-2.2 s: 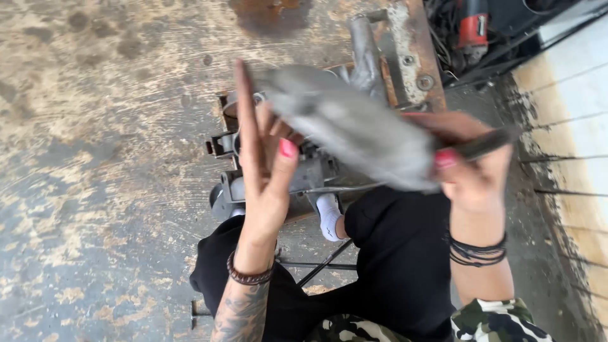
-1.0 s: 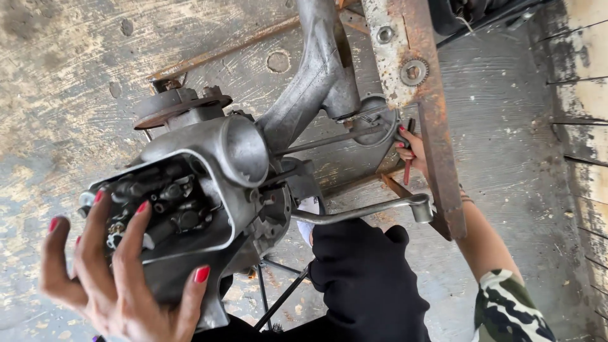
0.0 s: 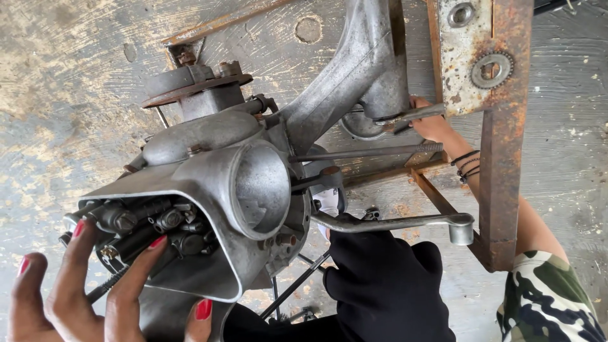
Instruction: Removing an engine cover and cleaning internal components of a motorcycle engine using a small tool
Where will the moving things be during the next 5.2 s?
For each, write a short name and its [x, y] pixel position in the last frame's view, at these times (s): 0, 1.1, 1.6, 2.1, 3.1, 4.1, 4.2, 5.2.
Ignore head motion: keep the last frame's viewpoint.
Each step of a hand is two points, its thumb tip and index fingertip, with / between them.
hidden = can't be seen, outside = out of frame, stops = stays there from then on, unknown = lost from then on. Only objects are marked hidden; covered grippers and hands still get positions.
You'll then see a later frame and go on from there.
small red-handled brush: [414, 106] [581, 145] [312, 70] [289, 98] [314, 68] [312, 94] [309, 94] [298, 112]
left hand: [197, 288]/[158, 239] outside/[165, 278] [278, 337]/[222, 252] [234, 269]/[242, 242] outside/[292, 341] [348, 216]/[336, 183] [348, 215]/[336, 183] [355, 219]/[336, 182]
right hand: [410, 118]/[411, 103] [592, 193]/[592, 145] [334, 65]/[311, 65] [280, 80]/[285, 78] [333, 56]/[345, 45] [317, 91]/[322, 79] [309, 97]/[323, 80] [294, 93]/[304, 88]

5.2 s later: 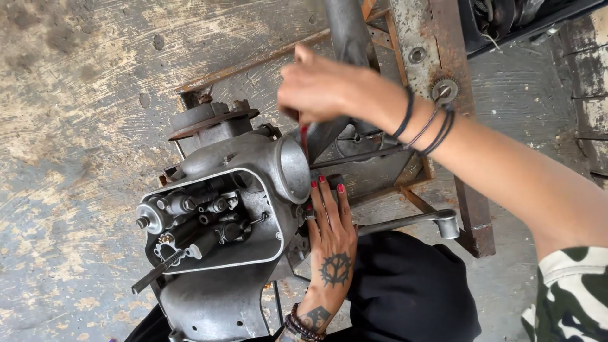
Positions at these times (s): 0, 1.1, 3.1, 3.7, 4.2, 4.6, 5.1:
small red-handled brush: [304, 128] [298, 113] outside [390, 54] [388, 98] [418, 116] [384, 186]
left hand: [357, 217]/[340, 182] [357, 222]/[339, 183] [339, 216]/[339, 186] [342, 217]/[341, 187] [340, 216]/[338, 186] [359, 227]/[338, 187] [360, 234]/[342, 189]
right hand: [300, 114]/[309, 109] [312, 99]/[322, 85] outside [406, 68]/[406, 69] [420, 100]/[416, 95] [451, 143]/[450, 125] [396, 197]/[374, 172]

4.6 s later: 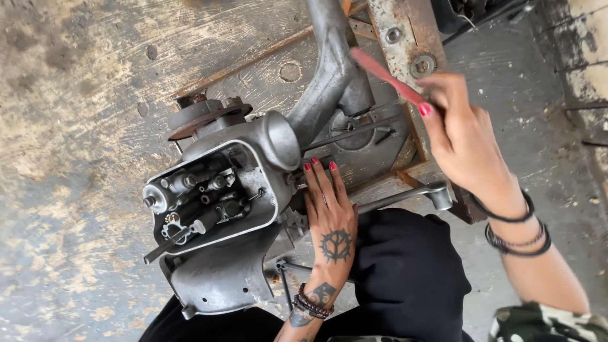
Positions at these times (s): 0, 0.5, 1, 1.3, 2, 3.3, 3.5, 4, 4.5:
small red-handled brush: [397, 85] [375, 159] [321, 170] [310, 156] [307, 158] [312, 164] [363, 192] [387, 212] [331, 193]
left hand: [356, 204]/[331, 164] [358, 209]/[335, 164] [329, 279]/[267, 195] [317, 257]/[257, 172] [318, 253]/[257, 173] [312, 242]/[253, 176] stops
right hand: [430, 107]/[427, 90] [387, 167]/[365, 147] [339, 183]/[333, 175] [322, 178]/[322, 177] [321, 179]/[314, 170] [332, 179]/[336, 182] [378, 198]/[372, 193] [408, 227]/[387, 229] [352, 178]/[335, 200]

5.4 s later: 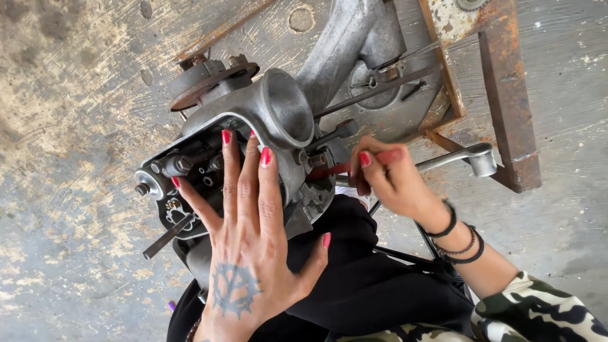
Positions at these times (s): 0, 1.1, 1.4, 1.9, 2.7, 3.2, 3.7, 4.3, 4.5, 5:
small red-handled brush: [349, 167] [352, 158] [383, 158] [360, 185] [370, 149] [380, 157] [378, 180] [390, 191] [389, 196] [379, 173]
left hand: [334, 232]/[268, 152] [333, 234]/[266, 155] [334, 233]/[264, 156] [332, 232]/[262, 155] [331, 229]/[260, 155] [334, 234]/[267, 151] [367, 255]/[336, 173] [340, 173]/[318, 127] [315, 159]/[311, 153] [307, 161]/[317, 157]
right hand: [370, 146]/[362, 170] [364, 139]/[357, 169] [408, 155]/[389, 168] [390, 171]/[368, 187] [394, 147]/[372, 145] [414, 162]/[388, 153] [419, 196]/[386, 183] [414, 203]/[382, 186] [416, 206]/[384, 187] [384, 179]/[369, 162]

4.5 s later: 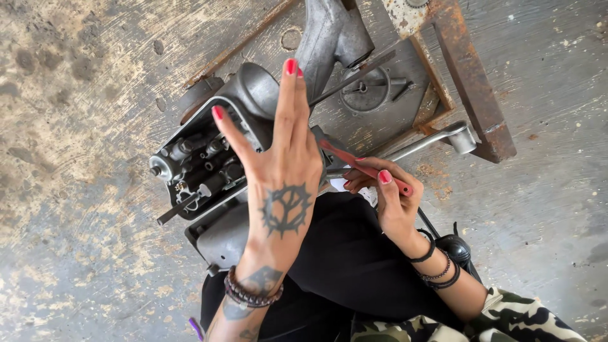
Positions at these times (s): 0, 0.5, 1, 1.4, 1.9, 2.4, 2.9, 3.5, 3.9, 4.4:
small red-handled brush: [363, 168] [355, 153] [342, 133] [339, 125] [337, 130] [339, 124] [341, 161] [344, 150] [347, 131] [354, 100]
left hand: [290, 137]/[287, 133] [282, 137]/[292, 135] [292, 142]/[283, 155] [285, 139]/[287, 153] [290, 141]/[285, 162] [290, 142]/[287, 156] [293, 145]/[286, 159] [291, 152]/[280, 164] [278, 143]/[289, 137] [280, 137]/[286, 146]
right hand: [384, 172]/[360, 163] [360, 157]/[346, 144] [349, 131]/[342, 127] [342, 130]/[338, 127] [341, 135]/[337, 132] [349, 127]/[346, 124] [345, 159]/[347, 157] [343, 147]/[350, 145] [338, 148]/[346, 147] [368, 104]/[358, 105]

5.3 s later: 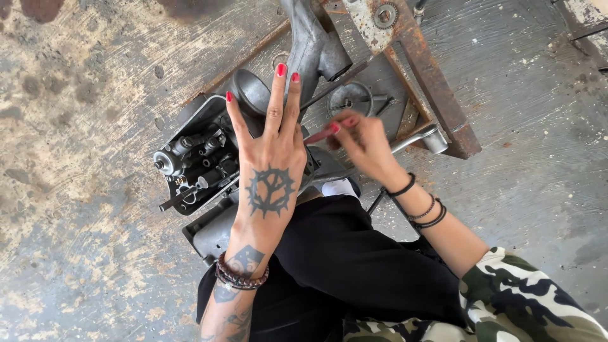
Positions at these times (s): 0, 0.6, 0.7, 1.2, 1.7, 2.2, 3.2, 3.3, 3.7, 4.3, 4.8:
small red-handled brush: [323, 134] [365, 116] [348, 136] [368, 163] [537, 191] [511, 247] [294, 235] [290, 228] [303, 205] [320, 204] [277, 227]
left hand: [289, 121]/[289, 114] [275, 131]/[280, 134] [272, 132]/[282, 125] [290, 110]/[293, 82] [350, 112]/[336, 82] [215, 265]/[196, 255] [189, 252]/[164, 221] [185, 253]/[158, 222] [197, 240]/[173, 209] [191, 248]/[192, 213] [192, 248]/[196, 215]
right hand: [336, 124]/[329, 133] [387, 102]/[379, 107] [364, 128]/[356, 132] [392, 152]/[383, 152] [593, 200]/[577, 187] [514, 262]/[509, 229] [301, 233]/[305, 233] [301, 238]/[310, 235] [307, 209]/[304, 197] [322, 209]/[330, 208] [275, 232]/[285, 227]

